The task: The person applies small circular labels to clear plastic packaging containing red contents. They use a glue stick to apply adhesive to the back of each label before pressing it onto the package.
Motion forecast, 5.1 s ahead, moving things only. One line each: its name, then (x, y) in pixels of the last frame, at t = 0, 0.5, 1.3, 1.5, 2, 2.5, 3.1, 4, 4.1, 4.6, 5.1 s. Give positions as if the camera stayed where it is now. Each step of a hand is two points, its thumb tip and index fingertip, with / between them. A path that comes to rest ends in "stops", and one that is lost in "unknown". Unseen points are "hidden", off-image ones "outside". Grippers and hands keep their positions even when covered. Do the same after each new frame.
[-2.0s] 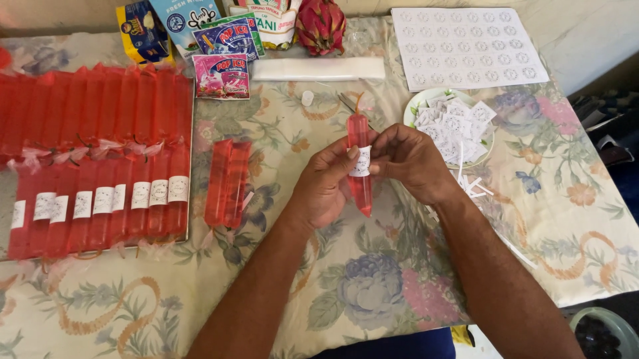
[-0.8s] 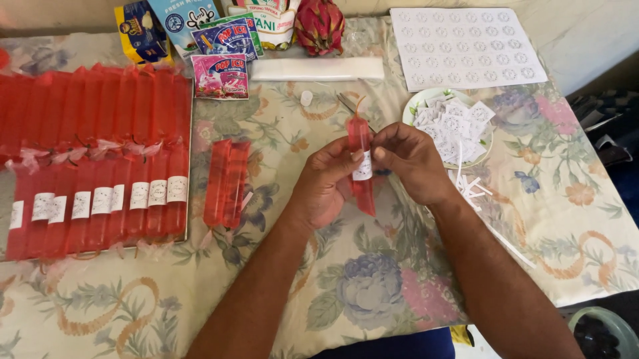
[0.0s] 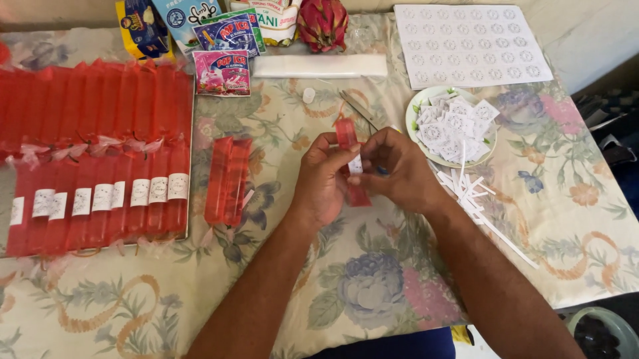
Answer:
red-filled plastic tube with white label: (352, 163) (358, 165) (355, 164) (359, 165) (349, 162) (342, 162) (342, 155) (338, 153) stops
yellow and white glue stick: hidden hidden (405, 138) (405, 138) (405, 138) (405, 138) (405, 138) (405, 138) (405, 138) (405, 138) (417, 128)
left hand: (363, 145)/(350, 139) (351, 137)/(358, 138) (350, 132)/(356, 132) (354, 136)/(359, 133) (335, 130)/(350, 132) (339, 135)/(346, 131) (339, 132)/(346, 125) (332, 137)/(339, 130) (329, 134)/(337, 129) (329, 132)/(340, 135) (330, 135)/(350, 129)
right hand: (353, 180)/(366, 156) (355, 160)/(374, 151) (351, 187)/(364, 146) (358, 161)/(368, 141) (357, 171)/(362, 140) (355, 163)/(356, 156) (358, 162)/(355, 160) (372, 148)/(371, 141) (396, 131)/(396, 125) (425, 131)/(427, 118) (405, 132)/(410, 119)

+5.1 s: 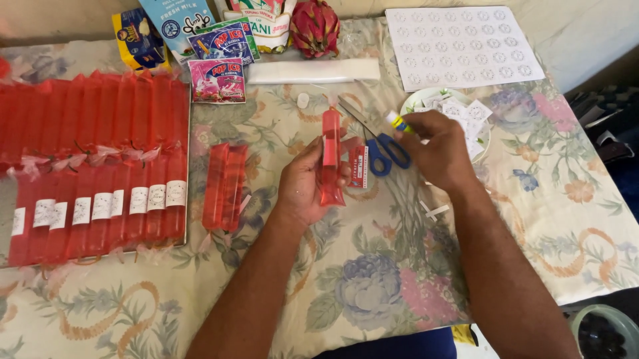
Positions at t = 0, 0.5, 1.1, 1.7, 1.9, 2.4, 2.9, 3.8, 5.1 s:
red-filled plastic tube with white label: (330, 158) (338, 154) (343, 156) (347, 159) (346, 159) (348, 160) (348, 160) (345, 159) (350, 158)
yellow and white glue stick: (405, 130) (368, 148) (366, 148) (368, 147) (368, 148) (369, 150) (366, 154) (359, 168) (368, 158)
left hand: (323, 139)/(343, 132) (332, 144)/(342, 135) (337, 144)/(345, 130) (341, 145)/(350, 131) (339, 144)/(348, 130) (343, 142)/(350, 128) (342, 141)/(350, 128) (336, 140)/(345, 126) (341, 144)/(347, 125)
right hand: (398, 134)/(402, 121) (367, 158)/(364, 141) (368, 156)/(364, 140) (368, 153)/(364, 135) (368, 154)/(364, 134) (370, 155)/(361, 137) (366, 160)/(360, 142) (360, 174)/(354, 159) (367, 164)/(365, 149)

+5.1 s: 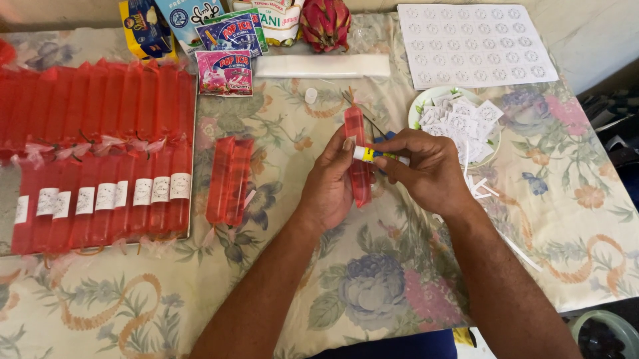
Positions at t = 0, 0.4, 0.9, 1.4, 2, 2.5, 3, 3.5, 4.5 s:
red-filled plastic tube with white label: (357, 157) (356, 155) (351, 153) (350, 153) (347, 154) (341, 160) (344, 162) (341, 157) (340, 156)
yellow and white glue stick: (380, 158) (375, 168) (447, 106) (443, 107) (437, 109) (435, 110) (439, 109) (438, 110) (405, 142)
left hand: (349, 142)/(355, 123) (349, 139)/(354, 120) (346, 140)/(350, 121) (363, 155)/(359, 134) (354, 143)/(357, 137) (346, 134)/(355, 136) (356, 143)/(360, 142) (350, 137)/(352, 135) (339, 136)/(347, 133)
right hand: (375, 162)/(374, 148) (370, 173)/(368, 159) (447, 108)/(442, 102) (443, 108)/(440, 101) (437, 109)/(435, 101) (435, 110)/(433, 102) (445, 104)/(432, 101) (439, 107)/(433, 105) (396, 148)/(408, 133)

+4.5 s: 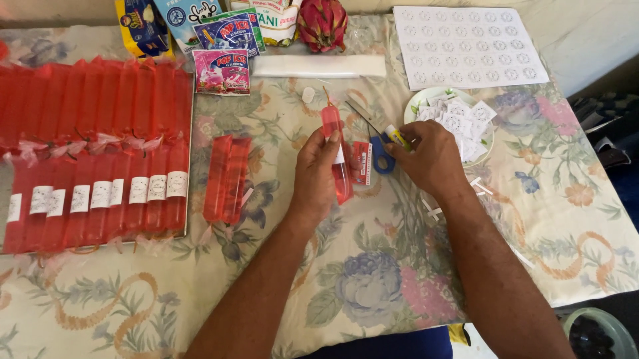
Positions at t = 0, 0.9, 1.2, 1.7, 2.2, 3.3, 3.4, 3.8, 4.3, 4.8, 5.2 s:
red-filled plastic tube with white label: (337, 155) (343, 157) (343, 157) (278, 146) (78, 141) outside outside outside outside outside outside
left hand: (337, 135)/(344, 132) (348, 139)/(350, 134) (357, 139)/(355, 134) (294, 140)/(286, 126) (111, 144)/(103, 142) outside (8, 220)/outside outside outside outside (159, 192)/(171, 196)
right hand: (393, 148)/(404, 132) (422, 129)/(417, 119) (419, 127)/(417, 118) (413, 127)/(415, 118) (406, 127)/(410, 120) (403, 132)/(405, 124) (404, 132)/(405, 123) (405, 132)/(407, 123) (404, 132)/(406, 122) (413, 127)/(410, 121) (418, 122)/(412, 120)

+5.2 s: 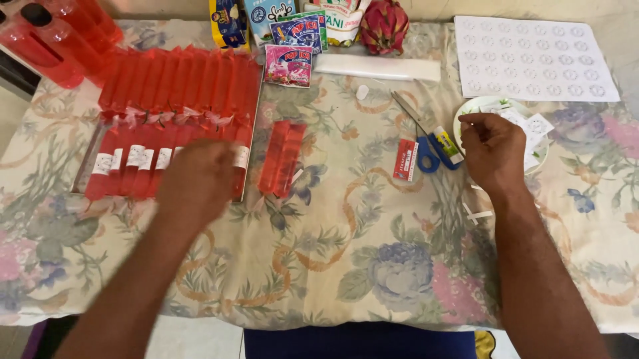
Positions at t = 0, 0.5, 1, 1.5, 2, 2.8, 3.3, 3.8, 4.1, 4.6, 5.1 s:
small square white paper label: hidden hidden hidden hidden hidden hidden hidden hidden hidden (451, 126) (420, 142)
left hand: (229, 157)/(237, 163) (296, 189)/(279, 175) (291, 190)/(276, 185) (355, 173)/(360, 170) (399, 160)/(400, 144) (388, 148)/(394, 143) (398, 155)/(394, 146) (397, 154)/(392, 144) (397, 153)/(392, 144) (390, 147)/(396, 144) (397, 151)/(409, 132)
right hand: (466, 124)/(461, 121) (454, 128)/(457, 128) (474, 123)/(474, 119) (508, 129)/(513, 125) (478, 148)/(489, 133) (491, 129)/(492, 124) (489, 142)/(490, 133) (502, 127)/(505, 121) (501, 126)/(501, 122) (463, 131)/(465, 119) (428, 147)/(430, 132)

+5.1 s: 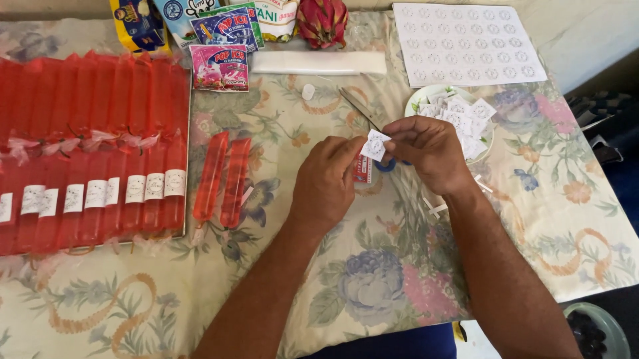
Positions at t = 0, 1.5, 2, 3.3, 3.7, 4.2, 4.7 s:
yellow and white glue stick: hidden (405, 139) (396, 132) (375, 146) (384, 143) (383, 140) (374, 148)
small square white paper label: (375, 146) (347, 145) (342, 144) (350, 143) (349, 144) stops
left hand: (353, 158)/(363, 137) (342, 150)/(342, 136) (332, 139)/(336, 129) (347, 148)/(359, 132) (342, 145)/(353, 131) (343, 145)/(355, 136) (345, 146)/(350, 132)
right hand: (384, 149)/(384, 132) (397, 143)/(404, 132) (388, 133)/(392, 124) (361, 149)/(366, 132) (368, 146)/(375, 129) (370, 144)/(374, 127) (363, 150)/(368, 134)

